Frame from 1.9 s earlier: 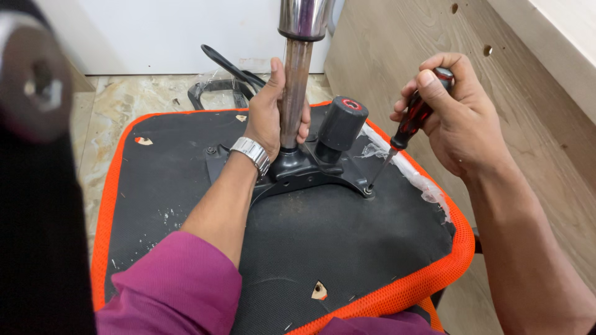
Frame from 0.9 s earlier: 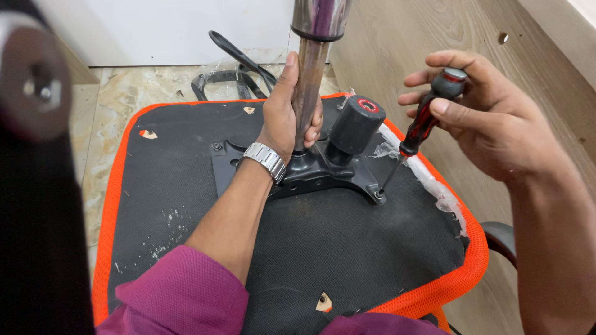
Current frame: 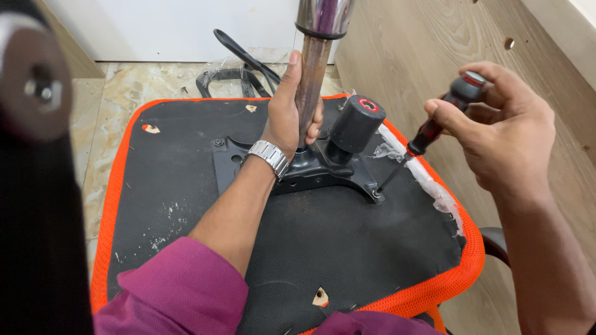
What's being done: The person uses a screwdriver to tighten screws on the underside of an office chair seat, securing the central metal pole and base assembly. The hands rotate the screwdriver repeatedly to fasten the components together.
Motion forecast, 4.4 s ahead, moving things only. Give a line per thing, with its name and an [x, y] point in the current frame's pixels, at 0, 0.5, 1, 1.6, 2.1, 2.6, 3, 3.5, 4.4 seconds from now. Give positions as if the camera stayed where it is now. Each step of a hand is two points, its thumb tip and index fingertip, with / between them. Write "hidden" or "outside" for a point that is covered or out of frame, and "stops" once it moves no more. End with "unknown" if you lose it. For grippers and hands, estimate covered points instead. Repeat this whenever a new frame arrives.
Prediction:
left hand: [287, 53]/[316, 99] [286, 57]/[315, 100] [298, 65]/[311, 93] [383, 194]/[385, 176] [392, 195]/[385, 185] [386, 192]/[385, 184] stops
right hand: [434, 107]/[457, 73] [424, 111]/[433, 69] [420, 106]/[429, 73] [449, 109]/[448, 64] [451, 108]/[454, 60] [426, 104]/[441, 53] [425, 101]/[433, 65] [444, 96]/[441, 61] [431, 104]/[443, 59]

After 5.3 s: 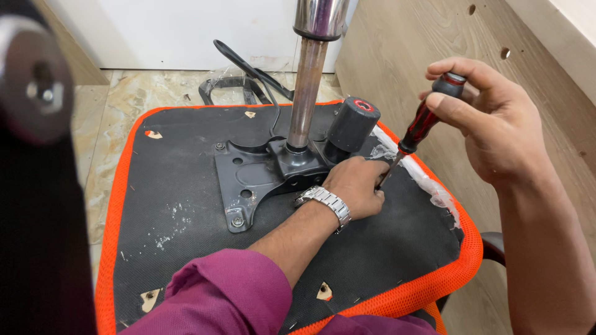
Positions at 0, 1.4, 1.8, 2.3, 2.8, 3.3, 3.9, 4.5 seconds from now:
right hand: [436, 106]/[434, 73] [434, 113]/[436, 64] [431, 100]/[437, 70] [437, 104]/[439, 66] [409, 102]/[444, 75] [411, 111]/[429, 69] [428, 102]/[431, 59] [424, 106]/[446, 63]

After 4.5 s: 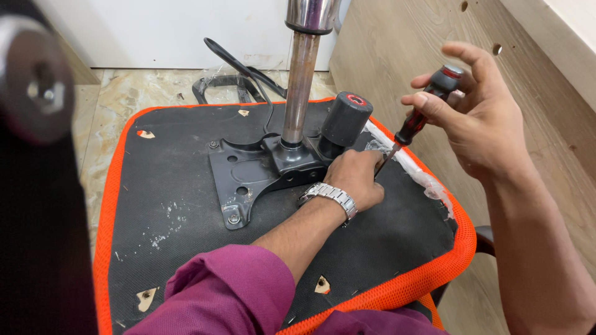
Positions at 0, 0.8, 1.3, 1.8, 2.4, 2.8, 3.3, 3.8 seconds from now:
left hand: [373, 186]/[377, 169] [372, 187]/[379, 175] [397, 163]/[390, 149] [399, 163]/[397, 151] [398, 163]/[394, 157] [417, 147]/[403, 137] [423, 143]/[408, 133] [417, 148]/[410, 133]
right hand: [417, 100]/[438, 56] [412, 102]/[423, 59] [398, 96]/[435, 73] [417, 107]/[443, 63] [422, 115]/[437, 55] [404, 112]/[433, 65] [401, 110]/[431, 82] [426, 112]/[426, 70]

